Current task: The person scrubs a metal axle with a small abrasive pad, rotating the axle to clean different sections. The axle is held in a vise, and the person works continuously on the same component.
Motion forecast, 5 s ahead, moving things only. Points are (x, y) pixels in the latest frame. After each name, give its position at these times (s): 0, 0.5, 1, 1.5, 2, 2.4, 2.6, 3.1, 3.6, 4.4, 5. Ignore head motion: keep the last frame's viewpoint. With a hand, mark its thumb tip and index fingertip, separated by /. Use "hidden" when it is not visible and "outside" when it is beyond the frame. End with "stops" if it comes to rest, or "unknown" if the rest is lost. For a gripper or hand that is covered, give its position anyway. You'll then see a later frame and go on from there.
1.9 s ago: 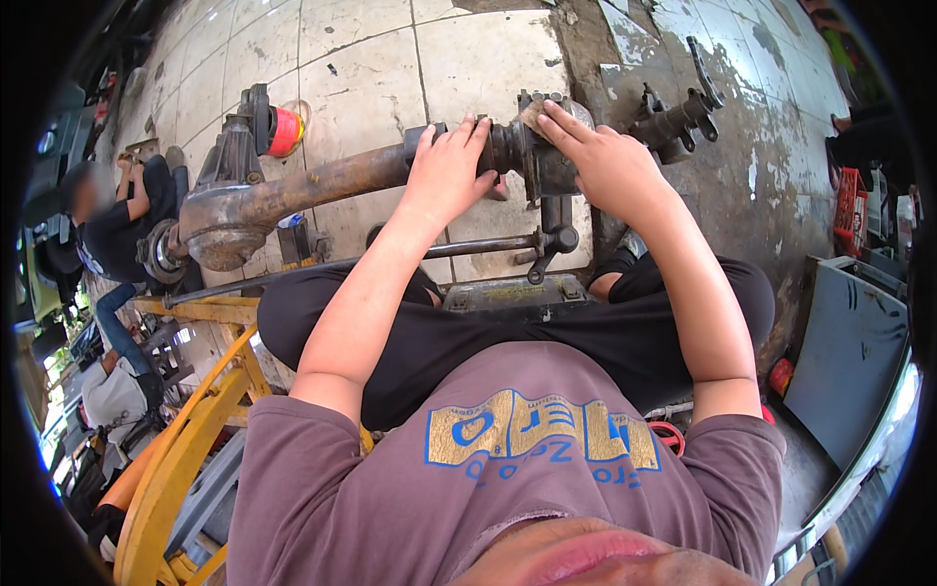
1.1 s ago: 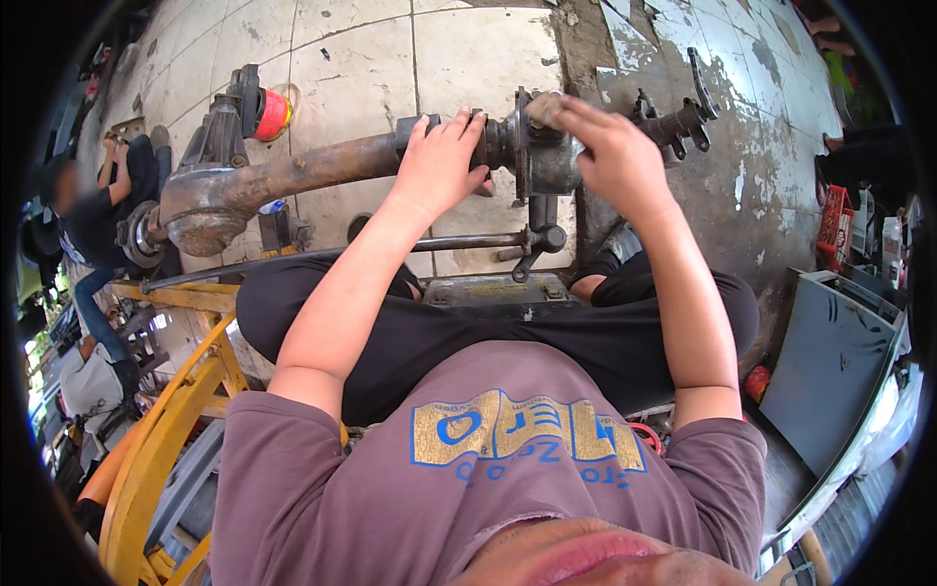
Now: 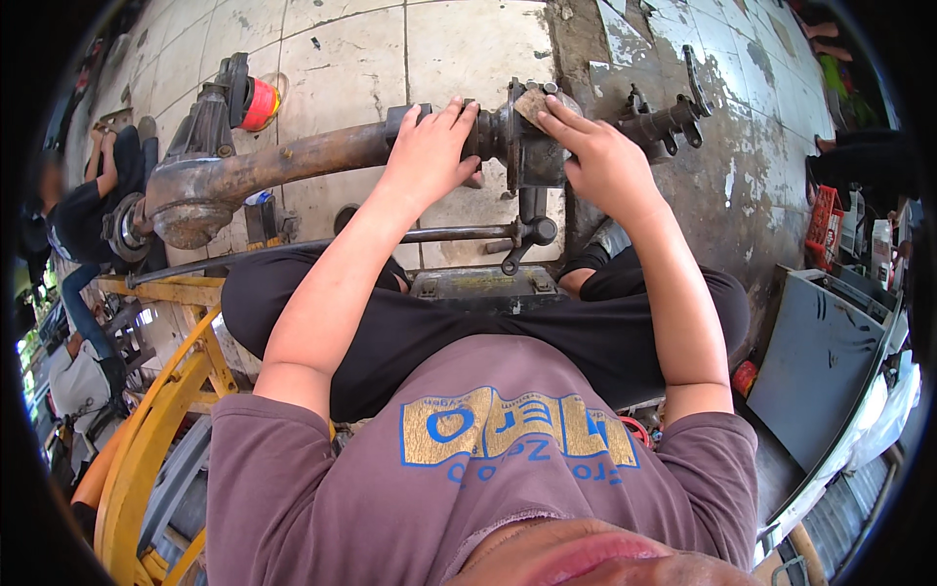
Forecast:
brown abrasive sandpaper pad: (531, 107) (541, 119) (512, 189) (502, 146) (505, 140) (502, 145) (503, 160) (506, 150) (508, 133) (490, 154) (481, 160)
left hand: (470, 160)/(472, 104) (470, 159)/(472, 103) (471, 158)/(473, 102) (472, 159)/(474, 103) (471, 161)/(474, 104) (471, 159)/(473, 103) (471, 159)/(473, 104) (472, 158)/(474, 103) (473, 150)/(471, 103) (491, 151)/(486, 116) (483, 150)/(472, 106)
right hand: (583, 157)/(545, 114) (602, 145)/(557, 111) (565, 202)/(523, 187) (560, 188)/(518, 169) (559, 187)/(519, 158) (560, 190)/(521, 164) (562, 193)/(522, 168) (562, 191)/(522, 165) (554, 179)/(526, 149) (543, 158)/(531, 119) (549, 151)/(539, 128)

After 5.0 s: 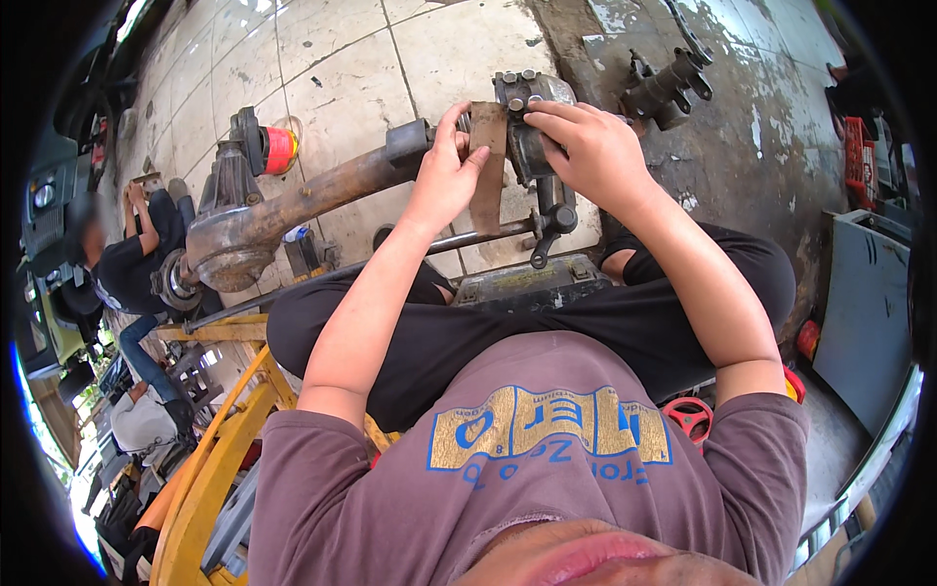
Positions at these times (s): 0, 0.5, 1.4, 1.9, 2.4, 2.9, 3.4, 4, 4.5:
brown abrasive sandpaper pad: (488, 161) (492, 174) (529, 138) (530, 145) (536, 144) (527, 146) (508, 151) (517, 138) (520, 140)
left hand: (487, 151)/(466, 111) (500, 184)/(478, 154) (481, 163)/(476, 124) (482, 162)/(472, 114) (481, 151)/(473, 114) (479, 154)/(472, 117) (474, 156)/(462, 119) (476, 159)/(466, 119) (481, 147)/(471, 119)
right hand: (546, 138)/(530, 118) (512, 216)/(499, 145) (569, 177)/(530, 164) (572, 170)/(528, 156) (585, 193)/(538, 151) (540, 207)/(527, 154) (530, 213)/(514, 158) (535, 211)/(518, 146) (533, 209)/(520, 144)

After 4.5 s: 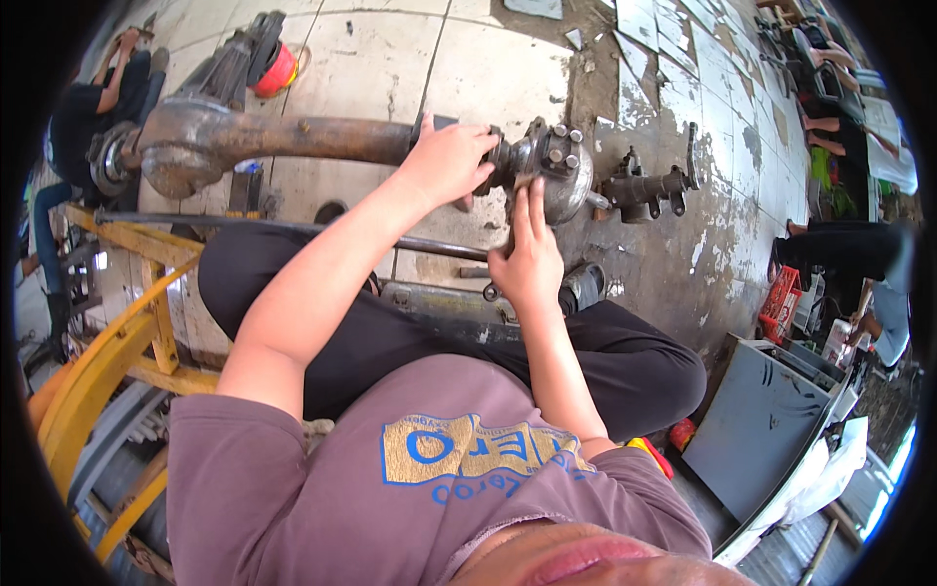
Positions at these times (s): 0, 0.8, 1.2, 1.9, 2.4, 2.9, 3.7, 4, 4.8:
brown abrasive sandpaper pad: (526, 182) (525, 177) (519, 183) (523, 173) (521, 175) (525, 175) (526, 200) (533, 285) (510, 184)
left hand: (487, 171)/(489, 141) (480, 176)/(486, 140) (477, 174)/(486, 138) (478, 173)/(486, 137) (477, 173)/(486, 137) (480, 174)/(488, 136) (503, 175)/(521, 137) (502, 303)/(554, 276) (518, 193)/(523, 183)
right hand: (504, 246)/(526, 185) (504, 247)/(522, 185) (502, 250)/(520, 190) (501, 245)/(520, 183) (502, 246)/(518, 185) (503, 242)/(520, 185) (535, 239)/(534, 187) (548, 232)/(523, 204) (508, 246)/(520, 205)

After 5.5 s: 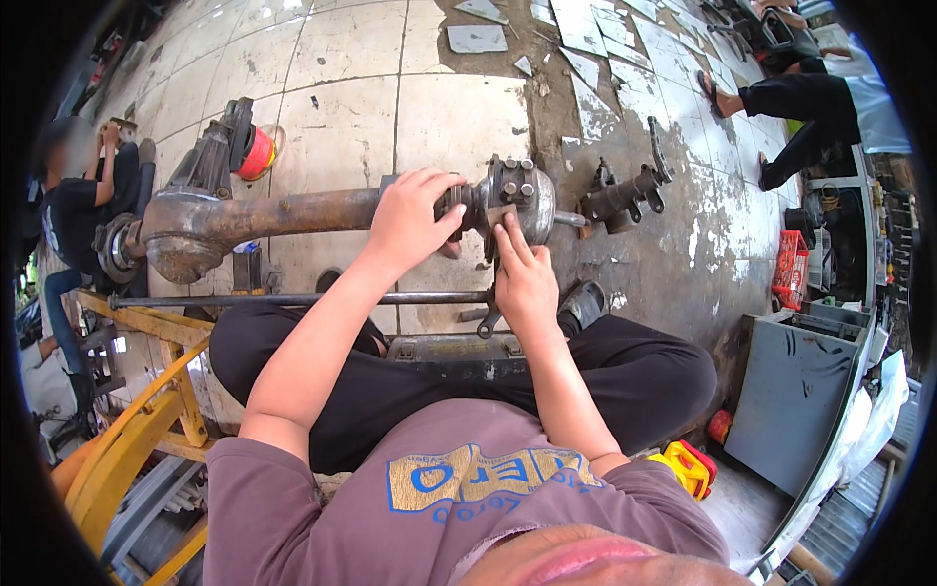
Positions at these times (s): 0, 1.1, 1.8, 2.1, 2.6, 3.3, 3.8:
left hand: (460, 211)/(461, 177) (448, 229)/(456, 184) (449, 227)/(457, 181) (446, 229)/(455, 184) (448, 232)/(455, 183) (451, 241)/(456, 181) (449, 240)/(458, 180)
right hand: (507, 266)/(497, 228) (493, 278)/(492, 231) (493, 272)/(491, 222) stops

